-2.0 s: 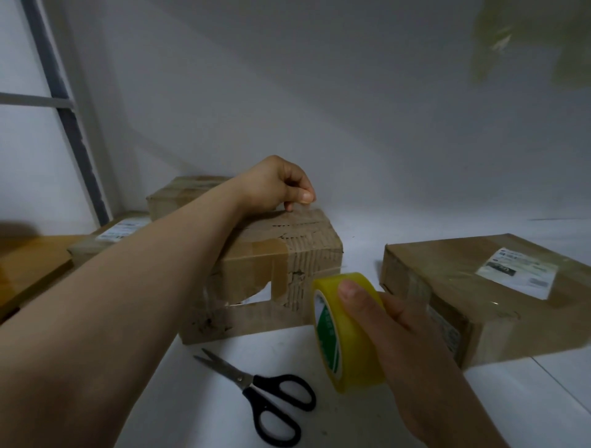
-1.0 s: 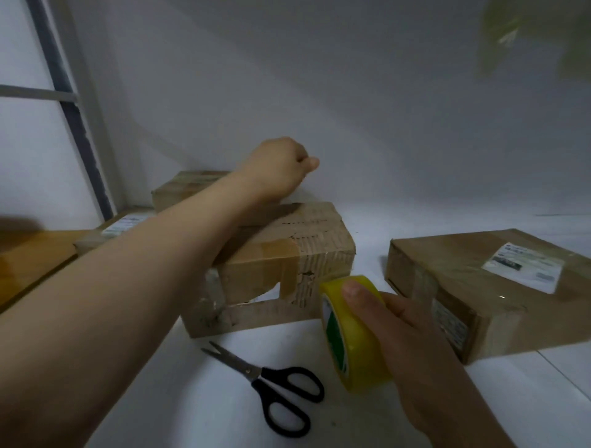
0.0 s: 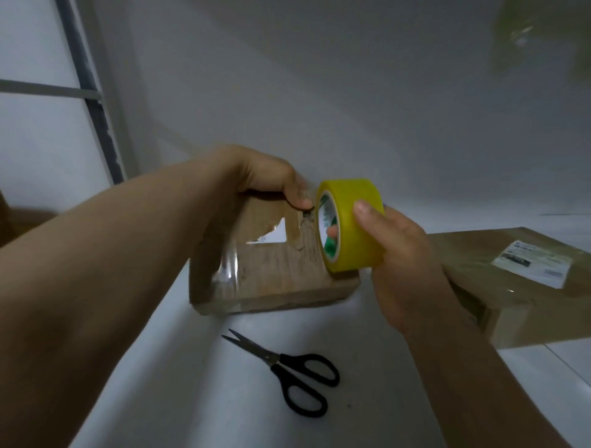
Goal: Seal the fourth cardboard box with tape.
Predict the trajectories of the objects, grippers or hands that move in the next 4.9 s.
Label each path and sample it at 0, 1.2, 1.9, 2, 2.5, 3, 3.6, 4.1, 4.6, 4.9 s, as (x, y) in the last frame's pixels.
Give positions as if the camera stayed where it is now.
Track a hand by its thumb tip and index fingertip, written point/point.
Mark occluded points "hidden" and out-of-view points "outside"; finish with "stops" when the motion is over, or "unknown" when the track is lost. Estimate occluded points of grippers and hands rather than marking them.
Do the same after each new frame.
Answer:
cardboard box with torn patch and '220' label: (271, 249) (275, 269) (279, 269) (276, 268) (277, 266) (275, 266) (273, 264) (278, 283) (280, 283) (285, 280)
yellow roll of packing tape: (350, 225) (342, 254) (339, 316) (339, 316) (343, 311) (342, 307) (339, 305) (322, 172) (344, 176) (389, 209)
left hand: (304, 212)/(303, 217) (309, 275)/(291, 203) (313, 275)/(329, 222) (312, 279)/(329, 221) (309, 283)/(311, 216) (305, 268)/(314, 221) (257, 274)/(240, 220) (248, 219)/(232, 233) (329, 276)/(318, 214) (330, 264)/(306, 200)
right hand: (351, 205)/(336, 212) (339, 208)/(344, 241) (337, 292)/(344, 309) (339, 294)/(346, 313) (350, 288)/(348, 307) (350, 293)/(344, 316) (345, 289)/(336, 311) (339, 167)/(335, 168) (369, 137)/(359, 171) (420, 122)/(411, 178)

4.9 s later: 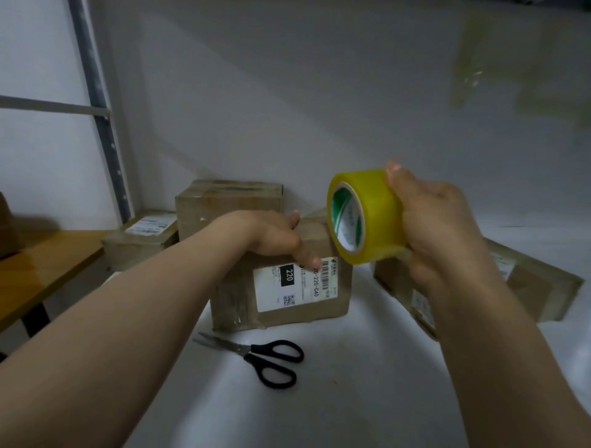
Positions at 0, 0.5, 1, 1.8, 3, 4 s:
cardboard box with torn patch and '220' label: (282, 275) (283, 275) (275, 264) (270, 274) (268, 276) (292, 271)
yellow roll of packing tape: (366, 215) (355, 316) (337, 223) (338, 239) (336, 305) (332, 191)
left hand: (319, 263)/(297, 209) (320, 261)/(301, 213) (300, 230)/(299, 199) (314, 264)/(317, 225) (295, 281)/(318, 229) (317, 236)/(310, 206)
right hand: (387, 151)/(382, 191) (377, 294)/(364, 319) (354, 193)/(335, 207) (340, 194)/(329, 225) (352, 278)/(337, 282) (333, 163)/(325, 175)

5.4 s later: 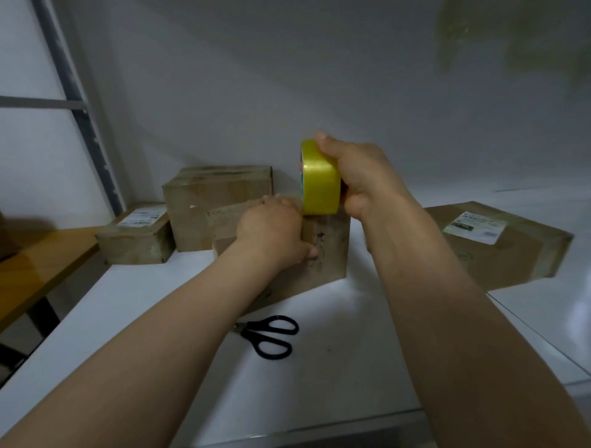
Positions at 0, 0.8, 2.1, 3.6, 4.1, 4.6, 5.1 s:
cardboard box with torn patch and '220' label: (284, 251) (283, 249) (273, 249) (277, 251) (269, 253) stops
yellow roll of packing tape: (319, 177) (342, 268) (319, 206) (315, 269) (317, 276) (314, 284) (310, 285)
left hand: (317, 247)/(283, 204) (312, 238)/(303, 178) (286, 204)/(305, 182) (311, 204)/(313, 197) (280, 266)/(296, 212) (274, 260)/(296, 213) (277, 253)/(315, 220)
right hand: (309, 137)/(313, 156) (335, 222)/(326, 244) (331, 186)/(306, 209) (319, 248)/(310, 252) (326, 252)/(327, 263) (316, 255)/(312, 275) (312, 249)/(309, 263)

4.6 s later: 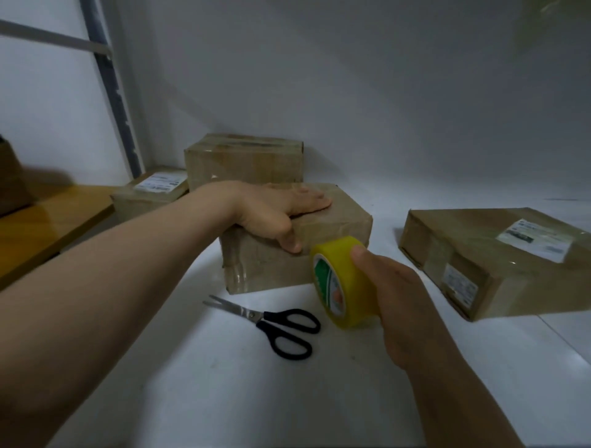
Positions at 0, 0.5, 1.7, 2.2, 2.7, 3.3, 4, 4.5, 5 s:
cardboard box with torn patch and '220' label: (294, 238) (295, 233) (289, 224) (300, 223) (309, 221) (345, 224) (346, 229) (356, 234) (356, 234)
yellow roll of packing tape: (344, 282) (339, 281) (338, 279) (339, 282) (320, 294) (326, 289) (328, 292) (329, 288) (329, 293)
black-handled scissors: (262, 320) (262, 320) (262, 320) (262, 320) (262, 320) (262, 320) (262, 320) (247, 343) (326, 393)
left hand: (300, 247)/(329, 197) (304, 239)/(352, 208) (363, 223)/(347, 229) (348, 240)/(356, 240) (345, 249)/(346, 256) (353, 247)/(355, 273) (357, 244)/(358, 263) (350, 254)/(353, 271) (343, 249)/(349, 268)
right hand: (352, 249)/(343, 271) (348, 241)/(339, 256) (330, 222)/(327, 206) (334, 218)/(326, 206) (340, 212)/(329, 203) (357, 220)/(363, 217) (364, 217)/(370, 211) (256, 346)/(249, 319) (350, 420)/(334, 390)

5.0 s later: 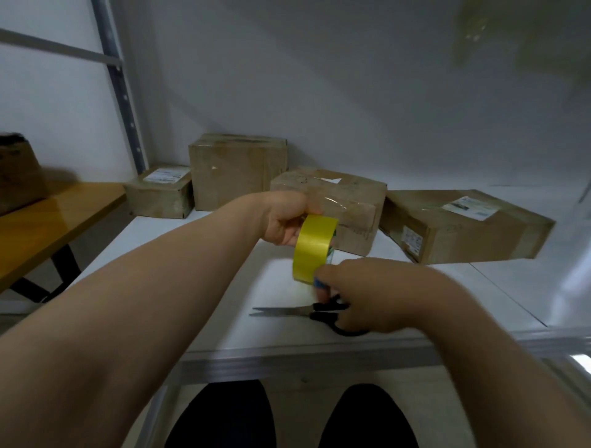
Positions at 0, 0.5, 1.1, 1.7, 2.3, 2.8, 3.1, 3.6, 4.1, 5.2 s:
cardboard box with torn patch and '220' label: (332, 207) (332, 207) (332, 207) (332, 207) (324, 198) (323, 201) (324, 207) (327, 207) (318, 206) (282, 215)
yellow roll of packing tape: (315, 248) (314, 252) (313, 251) (311, 252) (312, 252) (304, 261) (280, 238) (281, 223) (253, 228) (200, 194)
black-handled scissors: (316, 311) (400, 248) (386, 233) (390, 265) (371, 281) stops
left hand: (324, 215)/(329, 229) (342, 221)/(335, 233) (341, 224)/(334, 233) (339, 223)/(331, 234) (341, 223)/(333, 232) (337, 234)/(331, 239) (310, 204)/(305, 209) (289, 190)/(290, 191) (253, 193)/(263, 189) (211, 167)/(187, 164)
right hand: (333, 316)/(321, 301) (424, 269)/(402, 262) (398, 246)/(393, 245) (405, 276)/(399, 275) (329, 187)/(345, 179) (323, 203)/(340, 183) (324, 199)/(341, 185) (336, 206)/(343, 185) (328, 200)/(340, 188) (276, 168)/(283, 179)

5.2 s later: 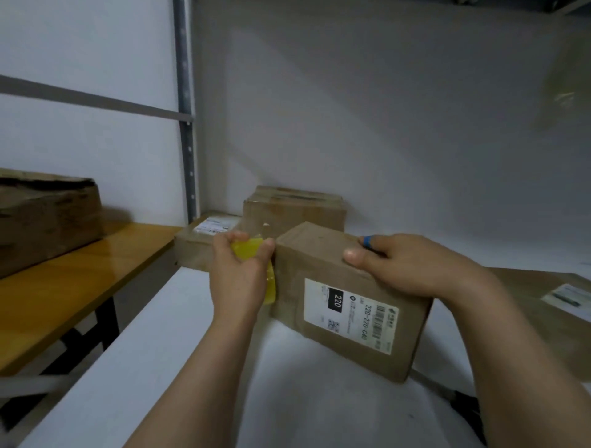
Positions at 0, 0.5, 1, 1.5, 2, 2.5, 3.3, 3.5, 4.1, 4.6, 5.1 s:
cardboard box with torn patch and '220' label: (346, 297) (343, 294) (345, 293) (345, 293) (345, 293) (345, 293) (345, 293) (339, 294) (338, 298) (328, 291) (334, 294)
yellow roll of packing tape: (255, 263) (234, 210) (330, 194) (346, 190) (378, 215) (379, 219) (373, 218) (370, 219) (359, 217) (450, 283) (426, 365)
left hand: (271, 235)/(245, 229) (234, 189)/(226, 184) (296, 150)/(337, 164) (302, 187)/(300, 186) (270, 195)/(265, 197) (272, 231)/(267, 233) (260, 225)/(255, 229) (312, 228)/(291, 202) (320, 236)/(320, 218) (306, 236)/(311, 227) (325, 238)/(318, 236)
right hand: (348, 247)/(348, 252) (327, 268)/(329, 231) (319, 242)/(342, 202) (341, 209)/(364, 155) (386, 194)/(394, 170) (379, 196)/(395, 176) (377, 191)/(389, 171) (373, 190)/(387, 171) (364, 179)/(361, 160) (448, 224)/(435, 215) (418, 301)/(413, 279)

